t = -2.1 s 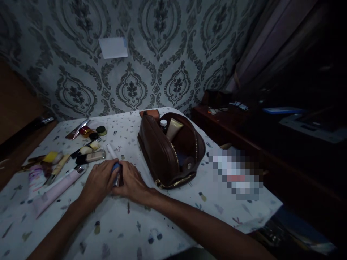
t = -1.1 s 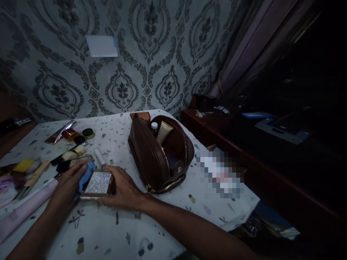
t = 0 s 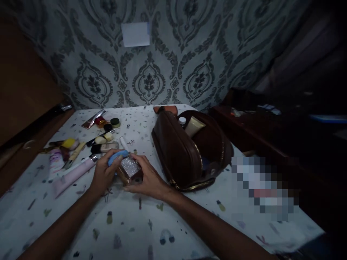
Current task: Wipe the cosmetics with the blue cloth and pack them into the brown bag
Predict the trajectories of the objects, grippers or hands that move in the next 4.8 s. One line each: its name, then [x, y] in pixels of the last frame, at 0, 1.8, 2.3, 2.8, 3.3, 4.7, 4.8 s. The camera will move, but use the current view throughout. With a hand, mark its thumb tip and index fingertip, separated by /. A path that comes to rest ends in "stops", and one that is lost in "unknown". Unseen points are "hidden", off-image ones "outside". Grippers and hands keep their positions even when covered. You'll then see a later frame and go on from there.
glittery gold square compact: [130, 170] [133, 163] [131, 162] [129, 161] [132, 163] [135, 159] [134, 159]
left hand: [122, 155]/[123, 156] [127, 159]/[124, 147] unknown
right hand: [123, 192]/[128, 154] [130, 184]/[134, 153] [127, 181]/[132, 156] [132, 173]/[133, 156] [139, 168]/[135, 158] [137, 166]/[137, 157] [137, 165]/[137, 158]

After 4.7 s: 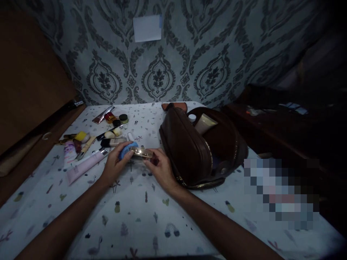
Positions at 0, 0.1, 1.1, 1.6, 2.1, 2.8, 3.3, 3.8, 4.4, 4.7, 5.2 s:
blue cloth: [128, 149] [127, 149] [132, 150] [129, 149] [123, 144] [133, 149] [130, 149] [139, 155] [134, 149] [148, 159] [130, 147]
glittery gold square compact: [143, 154] [142, 154] [143, 153] [143, 155] [141, 157] [139, 155] [143, 151] [145, 150] [146, 150] [147, 148] [142, 156]
left hand: [132, 150]/[133, 143] [132, 150]/[132, 142] [132, 155]/[137, 146] [131, 157]/[139, 148] [130, 157]/[138, 151] [130, 154]/[137, 148] [129, 152]/[133, 146] [136, 163]/[145, 156] [135, 162]/[143, 151] [149, 177]/[157, 172] [132, 159]/[141, 148]
right hand: [145, 161]/[145, 152] [145, 160]/[145, 153] [147, 163]/[144, 157] [145, 164]/[142, 158] [143, 164]/[140, 162] [141, 159]/[143, 158] [147, 153]/[147, 146] [150, 153]/[152, 152] [149, 150]/[150, 153] [149, 151]/[147, 156] [141, 160]/[146, 154]

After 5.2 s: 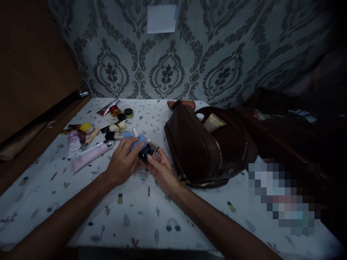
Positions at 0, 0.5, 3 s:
blue cloth: [137, 141] [128, 140] hidden
brown leather cosmetic bag: [208, 146] [208, 146] [219, 159]
left hand: [138, 153]/[148, 143] [129, 140]/[132, 132] [207, 146]/[205, 154]
right hand: [147, 154]/[151, 149] [149, 152]/[150, 151] [229, 129]/[223, 117]

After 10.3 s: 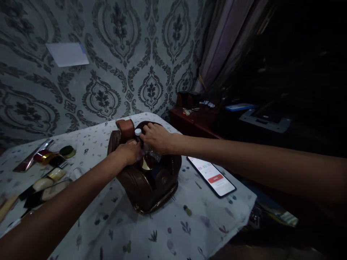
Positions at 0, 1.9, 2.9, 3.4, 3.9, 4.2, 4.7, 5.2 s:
left hand: [143, 153]/[140, 148] [138, 154]/[138, 144] [138, 159]/[141, 136] [141, 157]/[140, 137] [139, 157]/[140, 139] [140, 154]/[139, 144] [143, 151]/[140, 148] [142, 153]/[140, 149]
right hand: [150, 145]/[145, 138] [155, 140]/[153, 137] [150, 136]/[146, 129] [149, 135]/[143, 132] [158, 151]/[146, 136] [152, 146]/[147, 137] [157, 150]/[149, 142] [156, 149]/[150, 144]

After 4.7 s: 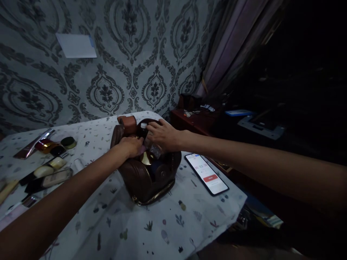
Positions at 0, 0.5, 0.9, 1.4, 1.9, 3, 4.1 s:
blue cloth: hidden hidden hidden hidden hidden [89, 162] [46, 202]
left hand: [145, 147]/[141, 144] [143, 148]/[141, 144] [140, 151]/[139, 140] [139, 152]/[140, 139] [139, 155]/[137, 144] [89, 157]/[89, 157] [41, 200]/[44, 199]
right hand: [157, 147]/[151, 139] [157, 146]/[151, 141] [156, 146]/[152, 139] [148, 140]/[147, 138] [144, 132]/[143, 132] [147, 135]/[147, 135] [65, 207]/[59, 201]

